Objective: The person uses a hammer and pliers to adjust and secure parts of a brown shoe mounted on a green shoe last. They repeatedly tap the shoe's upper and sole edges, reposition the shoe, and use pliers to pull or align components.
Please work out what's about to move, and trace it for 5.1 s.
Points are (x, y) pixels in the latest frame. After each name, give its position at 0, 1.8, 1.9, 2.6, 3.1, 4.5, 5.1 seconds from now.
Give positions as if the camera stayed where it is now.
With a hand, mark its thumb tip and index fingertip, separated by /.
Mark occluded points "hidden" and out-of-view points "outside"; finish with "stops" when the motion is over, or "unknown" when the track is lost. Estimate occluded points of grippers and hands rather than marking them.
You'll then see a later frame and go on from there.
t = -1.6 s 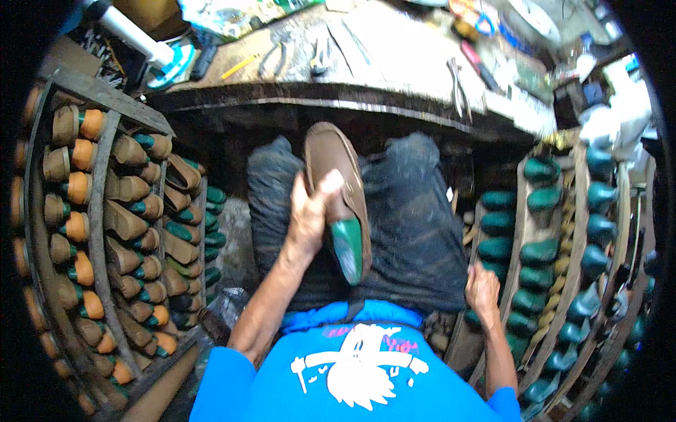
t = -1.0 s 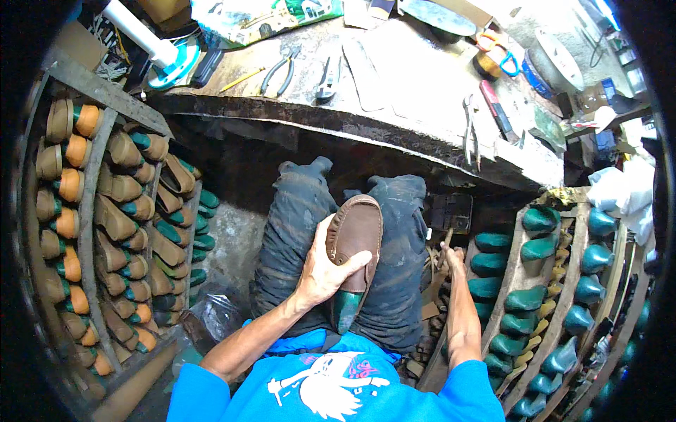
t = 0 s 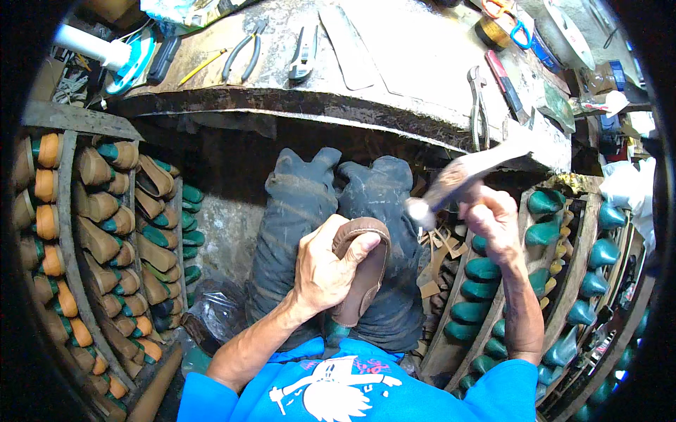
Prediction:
brown shoe on green last: (359, 269) (352, 266) (353, 266) (351, 270) (348, 268) (354, 254) (344, 247)
wooden-handled hammer: (470, 185) (419, 260) (417, 268) (435, 181) (409, 216) (438, 231) (491, 281)
left hand: (377, 239)/(361, 233) (337, 191)/(368, 197) (338, 191)/(370, 199) (325, 191)/(376, 200) (333, 202)/(361, 190) (387, 268)/(359, 188) (399, 255)/(380, 217)
right hand: (465, 208)/(466, 216) (404, 276)/(410, 267) (401, 282)/(406, 272) (435, 202)/(442, 193) (406, 218)/(419, 201) (427, 244)/(427, 252) (472, 291)/(465, 282)

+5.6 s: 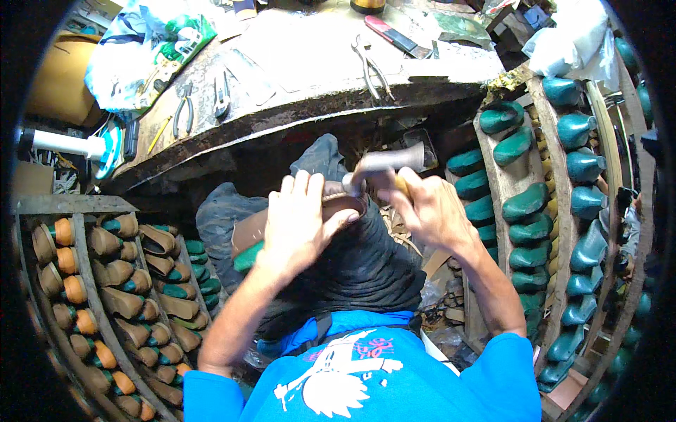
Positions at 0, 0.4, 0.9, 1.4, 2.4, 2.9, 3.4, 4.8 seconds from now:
brown shoe on green last: (296, 222) (290, 207) (294, 211) (291, 212) (279, 210) (289, 213) (307, 239) (299, 246)
wooden-handled hammer: (393, 177) (417, 150) (406, 154) (376, 160) (418, 116) (410, 164) (414, 170) (326, 202)
left hand: (348, 215)/(319, 178) (357, 219)/(301, 165) (350, 222)/(311, 164) (328, 231)/(285, 182) (289, 180)/(288, 185) (290, 171)/(294, 187) (326, 244)/(304, 187) (303, 223)/(289, 183)
right hand: (390, 193)/(396, 183) (399, 171)/(400, 188) (401, 172)/(406, 165) (376, 179)/(371, 166) (402, 149)/(397, 145) (373, 161)/(371, 149) (401, 184)/(405, 196) (341, 218)/(347, 206)

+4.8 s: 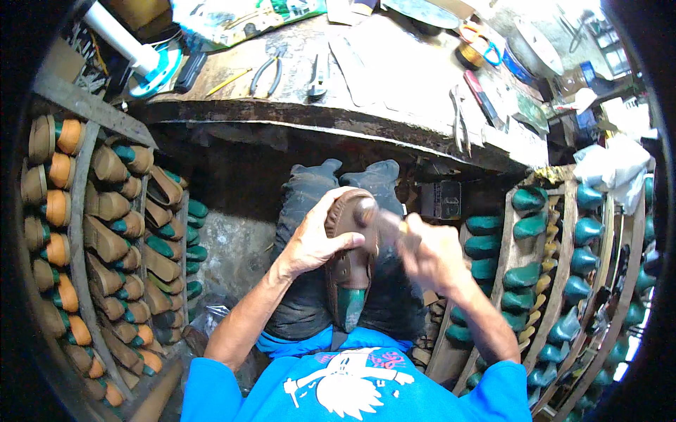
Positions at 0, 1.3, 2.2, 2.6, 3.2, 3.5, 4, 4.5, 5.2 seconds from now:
brown shoe on green last: (351, 256) (334, 260) (336, 213) (341, 220) (330, 221) (345, 230) (340, 243) (349, 235) (359, 240)
wooden-handled hammer: (389, 224) (448, 208) (450, 252) (450, 252) (450, 252) hidden hidden hidden hidden
black-handled cutting pliers: (267, 71) (267, 71) (267, 71) (267, 71) (267, 71) (267, 71) (301, 99) (357, 150) (391, 241)
left hand: (365, 236)/(359, 192) (307, 217)/(328, 208) (268, 203)/(283, 170) (307, 220)/(294, 177) (300, 199)/(288, 165) (342, 204)/(323, 175) (324, 200)/(319, 178) (339, 203)/(331, 167) (358, 217)/(349, 179)
right hand: (400, 243)/(410, 234) (444, 220)/(448, 217) (402, 265)/(403, 217) (369, 230)/(334, 237) (354, 242)/(346, 249) (375, 172)/(382, 163) (259, 83)/(268, 79) (368, 144)/(352, 170) (406, 238)/(397, 266)

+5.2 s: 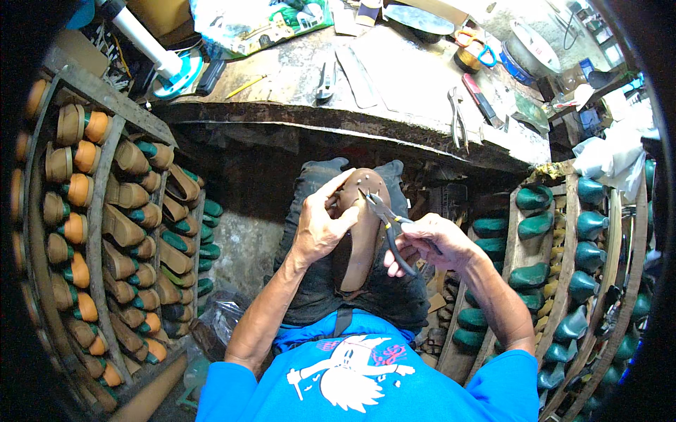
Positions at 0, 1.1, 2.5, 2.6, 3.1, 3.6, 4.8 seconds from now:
brown shoe on green last: (361, 229) (360, 231) (340, 212) (341, 221) (356, 243) (359, 243) (380, 239)
wooden-handled hammer: hidden hidden hidden hidden hidden (457, 225) (468, 284)
black-handled cutting pliers: (390, 228) (397, 190) (293, 72) stops
left hand: (360, 207)/(353, 173) (362, 196)/(354, 169) (359, 232)/(341, 196) (362, 241)/(344, 202) (376, 288)/(369, 248) (379, 289)/(375, 257) (388, 276)/(414, 252)
right hand: (405, 226)/(397, 253) (426, 209)/(431, 187) (300, 88)/(308, 82) (304, 93)/(311, 90) (428, 209)/(427, 209) (439, 226)/(448, 235) (468, 287)/(458, 281)

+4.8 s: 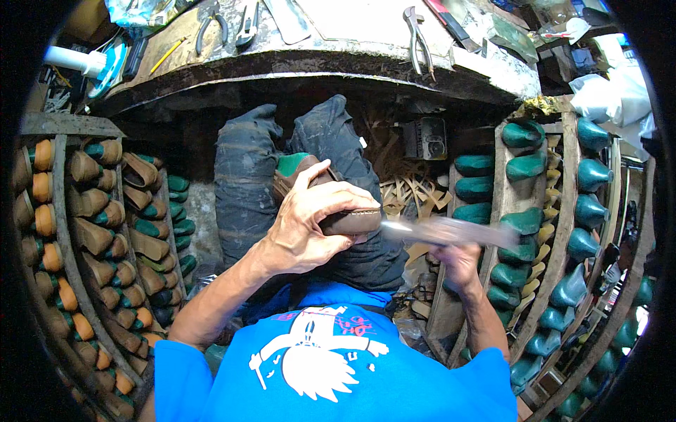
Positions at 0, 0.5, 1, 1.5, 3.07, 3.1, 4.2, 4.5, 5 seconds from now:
brown shoe on green last: (325, 197) (312, 190) (288, 212) (303, 232) (300, 144) (298, 143) (270, 147) (272, 149) (287, 150)
wooden-handled hammer: (449, 236) (432, 223) (427, 193) (440, 170) (430, 165) (430, 165) hidden hidden hidden
black-handled cutting pliers: (211, 30) (211, 30) (211, 30) (211, 30) (211, 30) (211, 30) (211, 30) (225, 19) (334, 128)
left hand: (343, 240)/(369, 210) (352, 237)/(371, 208) (307, 260)/(301, 204) (319, 290)/(306, 233) (305, 132)/(299, 85) (303, 123)/(296, 81) (273, 128)/(258, 87) (269, 131)/(255, 89) (275, 112)/(273, 79)
right hand: (445, 248)/(434, 237) (434, 238)/(441, 225) (425, 210)/(417, 232) (439, 179)/(441, 196) (424, 182)/(437, 163) (424, 183)/(437, 165) (221, 39)/(233, 29) (219, 23)/(241, 15) (351, 125)/(348, 131)

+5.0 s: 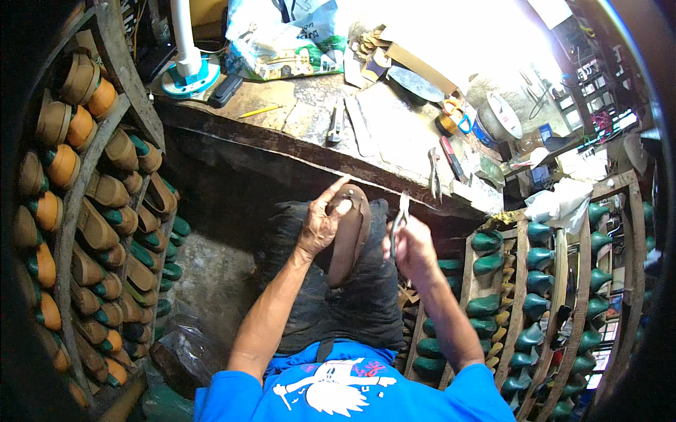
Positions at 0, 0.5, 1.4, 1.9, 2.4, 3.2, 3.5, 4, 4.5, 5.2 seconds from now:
brown shoe on green last: (348, 232) (366, 246) (370, 235) (367, 235) (368, 235) (359, 234) (353, 234) (365, 238) stops
black-handled cutting pliers: (399, 224) (384, 268) (408, 260) (389, 246) (386, 247) (332, 145) (316, 117) stops
metal lasting pincers: (435, 174) (435, 174) (435, 174) (435, 174) (435, 174) (435, 174) (435, 174) (434, 187) (395, 262) (390, 262)
left hand: (350, 202)/(349, 178) (382, 245)/(376, 229) (387, 229)/(381, 200) (381, 235)/(379, 203) (381, 230)/(380, 205) (362, 228)/(369, 197) (361, 211)/(360, 191) (373, 219)/(376, 194) (374, 232)/(381, 198) (373, 237)/(378, 204)
right hand: (398, 225)/(393, 228) (376, 270)/(366, 274) (399, 272)/(389, 279) (389, 257)/(375, 275) (387, 254)/(379, 277) (317, 139)/(326, 138) (387, 148)/(398, 143) (424, 190)/(421, 194) (390, 280)/(379, 288) (379, 282)/(368, 278)

